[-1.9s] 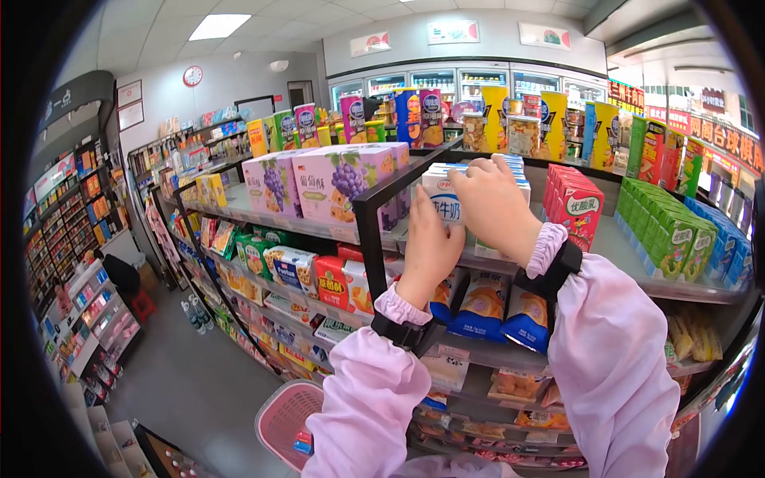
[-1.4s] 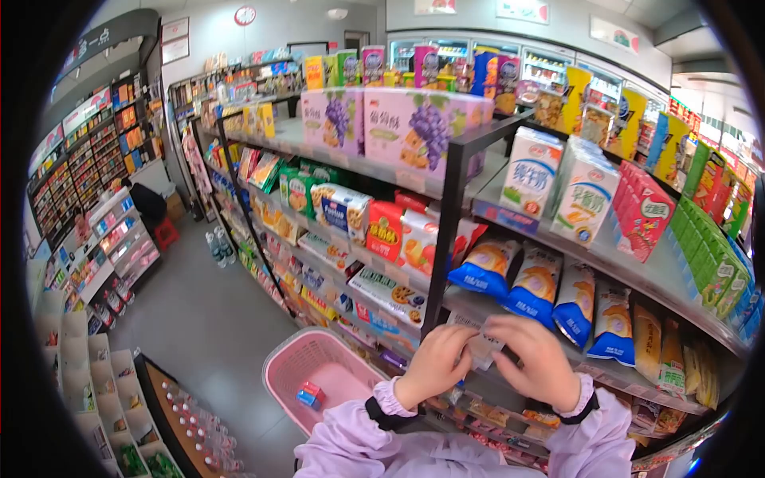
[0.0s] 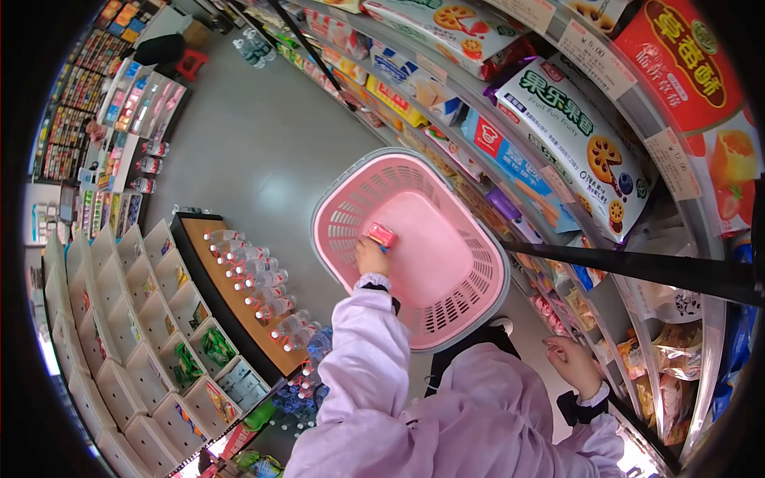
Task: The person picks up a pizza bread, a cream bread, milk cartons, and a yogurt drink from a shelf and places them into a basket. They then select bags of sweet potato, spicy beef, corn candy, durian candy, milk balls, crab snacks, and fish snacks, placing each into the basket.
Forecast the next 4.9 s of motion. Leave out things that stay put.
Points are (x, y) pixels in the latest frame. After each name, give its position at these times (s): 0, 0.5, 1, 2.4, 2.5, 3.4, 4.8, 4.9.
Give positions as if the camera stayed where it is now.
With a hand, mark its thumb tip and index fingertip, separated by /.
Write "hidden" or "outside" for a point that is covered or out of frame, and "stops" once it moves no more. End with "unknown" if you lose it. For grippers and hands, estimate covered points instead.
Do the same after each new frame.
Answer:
blue drink carton: (377, 244) (379, 248) (497, 346) hidden hidden hidden hidden hidden
left hand: (384, 252)/(366, 239) (390, 256)/(365, 244) (478, 349)/(457, 312) unknown
right hand: (549, 355)/(548, 342) (540, 356)/(538, 344) (516, 375)/(524, 344) unknown

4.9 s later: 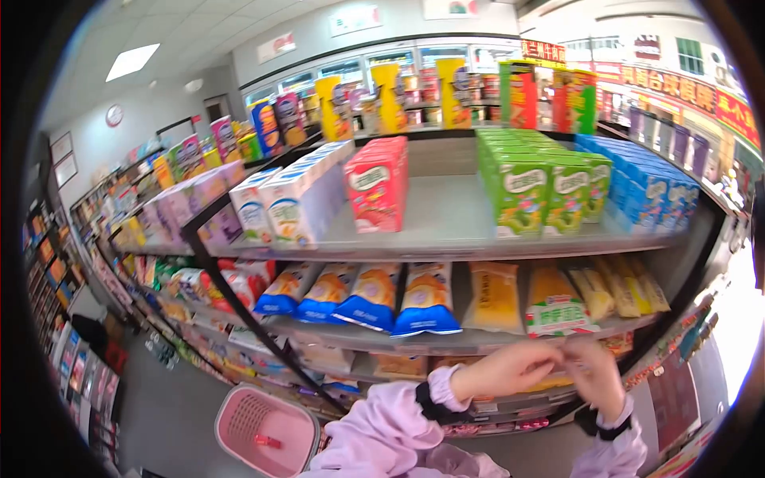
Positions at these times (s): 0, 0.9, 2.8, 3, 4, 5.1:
pink yogurt drink carton: (268, 441) (268, 441) hidden (314, 419) (365, 197) (369, 200)
left hand: (547, 372)/(559, 363) (288, 453)/(287, 451) unknown
right hand: (570, 366)/(567, 351) (348, 436)/(349, 427) unknown

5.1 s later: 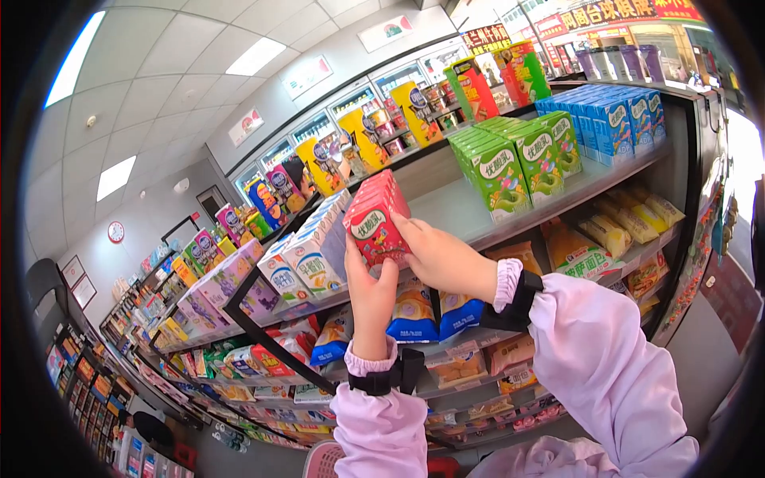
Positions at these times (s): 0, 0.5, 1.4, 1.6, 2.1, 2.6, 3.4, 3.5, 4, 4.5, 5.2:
pink shopping basket: (325, 461) (325, 461) (325, 461) (325, 461) (351, 466) outside outside outside outside outside outside
left hand: (389, 259)/(355, 226) (387, 257)/(356, 227) (453, 471)/(451, 465) outside/(440, 475) outside outside outside outside outside outside outside
right hand: (412, 257)/(399, 216) (414, 253)/(398, 219) (544, 438)/(540, 432) (536, 445)/(533, 438) outside outside outside outside outside outside outside

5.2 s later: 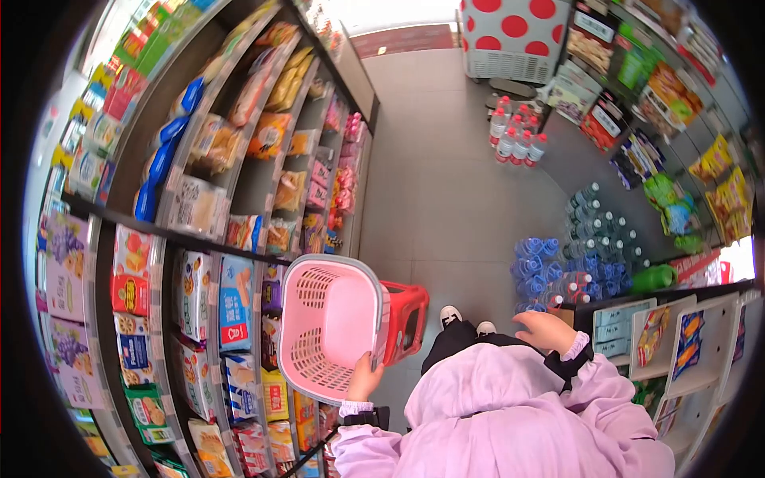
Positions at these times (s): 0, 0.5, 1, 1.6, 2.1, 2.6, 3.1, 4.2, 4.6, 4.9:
pink shopping basket: (335, 326) (347, 332) (333, 338) (325, 344) (334, 344) (339, 348) (341, 349) (344, 337) (347, 345) (342, 338)
left hand: (382, 365)/(369, 352) (400, 394)/(384, 375) (354, 403)/(346, 385) (312, 415)/(315, 407) (302, 389)/(312, 388) (309, 388)/(319, 389) (309, 385)/(314, 384) (292, 374)/(293, 363) (295, 382)/(296, 371) (288, 373)/(291, 363)
right hand: (517, 337)/(516, 322) (533, 375)/(532, 363) (483, 414)/(488, 401) (409, 461)/(414, 450) (402, 462)/(407, 458) (412, 477)/(417, 473) (393, 476)/(396, 474) (377, 368)/(375, 364) stops

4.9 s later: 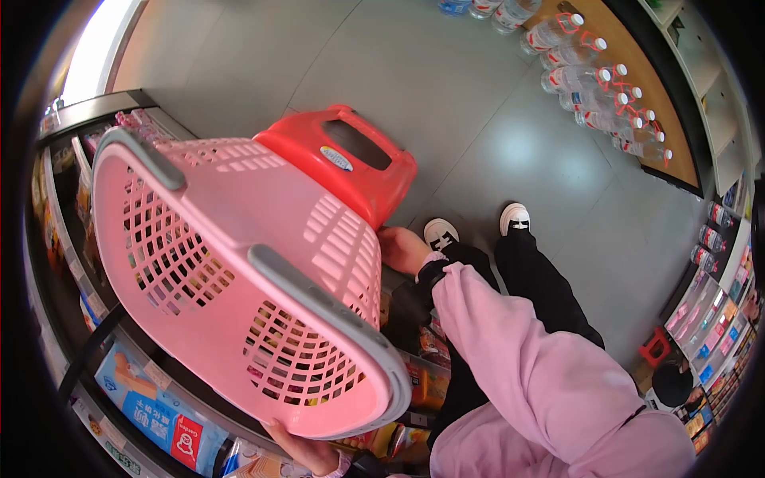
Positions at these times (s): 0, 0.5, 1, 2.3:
pink shopping basket: (249, 275) (308, 222) (597, 91) (693, 112)
red plastic stool: (347, 158) (412, 107) hidden (585, 229)
left hand: (269, 423)/(265, 397) (325, 418)/(292, 387) (624, 306)/(540, 286) (670, 284)/(641, 245)
right hand: (377, 234)/(368, 226) (444, 174)/(434, 170) (555, 135)/(544, 132) (724, 215)/(720, 188)

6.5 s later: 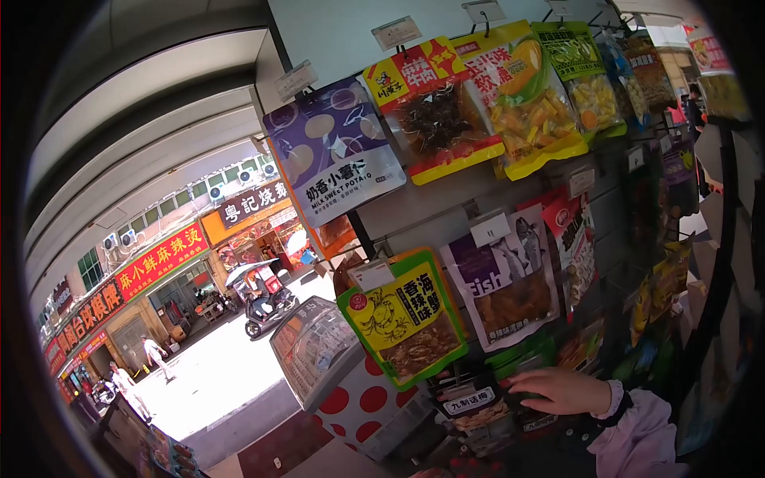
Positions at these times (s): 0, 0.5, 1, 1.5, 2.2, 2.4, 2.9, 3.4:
purple sweet potato snack bag: (335, 149) (335, 149) (334, 149) (325, 145) (322, 167) (337, 233) outside hidden
left hand: outside/(446, 475) (334, 309)/(328, 289) (303, 207)/(310, 206) (288, 202)/(292, 198) (282, 230)/(290, 224) (291, 296)/(303, 285) outside unknown
right hand: (525, 406)/(513, 391) (420, 207)/(415, 168) (387, 174)/(389, 174) (375, 164)/(375, 158) (374, 192)/(373, 186) (400, 273)/(397, 261) outside unknown

